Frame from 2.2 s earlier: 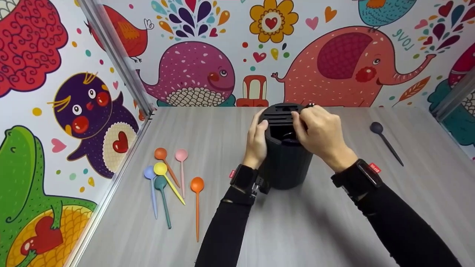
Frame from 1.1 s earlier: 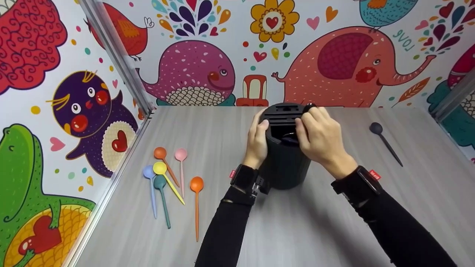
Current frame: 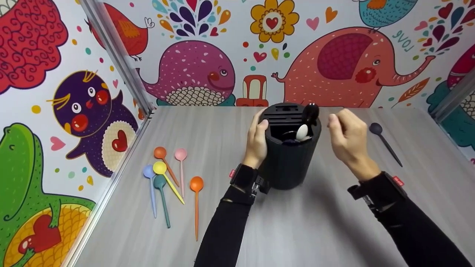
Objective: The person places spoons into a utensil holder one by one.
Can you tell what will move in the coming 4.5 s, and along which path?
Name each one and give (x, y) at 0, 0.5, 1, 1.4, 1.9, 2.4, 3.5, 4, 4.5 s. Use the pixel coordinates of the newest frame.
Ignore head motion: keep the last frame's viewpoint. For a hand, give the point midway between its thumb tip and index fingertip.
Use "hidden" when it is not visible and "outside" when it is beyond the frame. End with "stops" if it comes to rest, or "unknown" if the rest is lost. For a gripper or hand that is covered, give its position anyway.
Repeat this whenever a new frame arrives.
dark navy spoon: (385, 142) (385, 142) (385, 142) (385, 142) (385, 142) (385, 142) (380, 150) (381, 162) hidden
right hand: (331, 125) (348, 136) (372, 141) (385, 142) (389, 143) (384, 145) (383, 161) (386, 174) unknown

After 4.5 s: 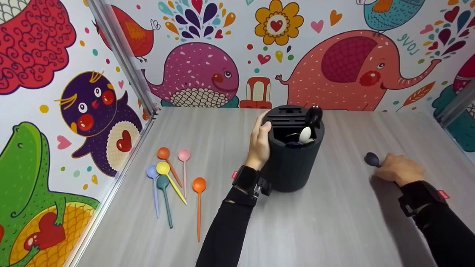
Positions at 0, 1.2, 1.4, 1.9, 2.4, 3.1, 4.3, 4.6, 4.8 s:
dark navy spoon: hidden (373, 153) (372, 157) (369, 168) (366, 182) (351, 152) (335, 122) (329, 123) (325, 128)

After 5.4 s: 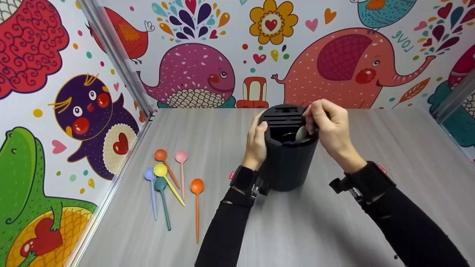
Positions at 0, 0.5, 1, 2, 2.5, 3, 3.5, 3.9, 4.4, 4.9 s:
right hand: (309, 113) (299, 126) (303, 130) (323, 122) (311, 118) (311, 120) stops

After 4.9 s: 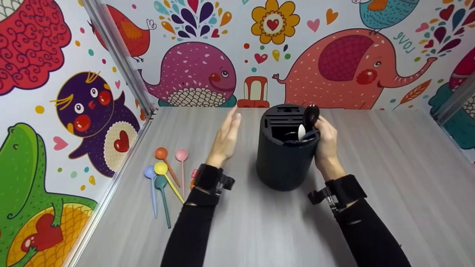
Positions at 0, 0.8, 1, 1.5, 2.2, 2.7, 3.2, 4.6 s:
yellow spoon: (171, 184) (171, 184) (171, 184) (171, 184) (192, 180) (193, 182) hidden hidden
light blue spoon: (153, 191) hidden hidden hidden hidden hidden hidden (195, 202)
left hand: (236, 114) (169, 135) (166, 147) (166, 163) (172, 159) (177, 157) (183, 146) (198, 149)

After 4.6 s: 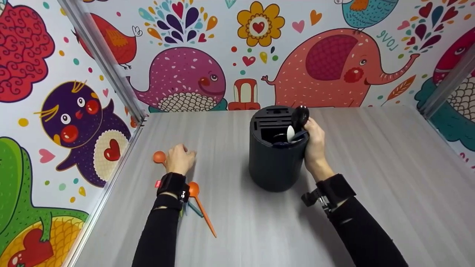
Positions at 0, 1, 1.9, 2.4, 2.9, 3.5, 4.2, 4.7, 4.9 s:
yellow spoon: hidden hidden (233, 147) (244, 124) (257, 126) hidden hidden (259, 125) (257, 124)
light blue spoon: (186, 209) (207, 166) stops
left hand: (190, 155) (202, 135) (226, 105) (232, 82) (251, 87) (271, 106) (275, 122) (270, 122) (267, 121)

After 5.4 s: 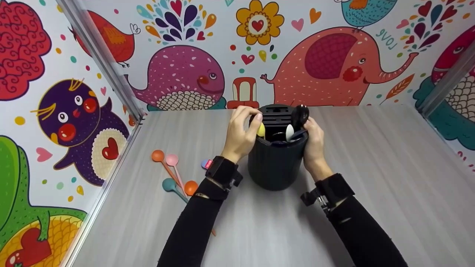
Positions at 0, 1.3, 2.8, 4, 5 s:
light blue spoon: (205, 164) (205, 164) (212, 189) (212, 140) (235, 155)
left hand: (260, 119) (212, 148) (212, 157) (220, 138) (230, 120)

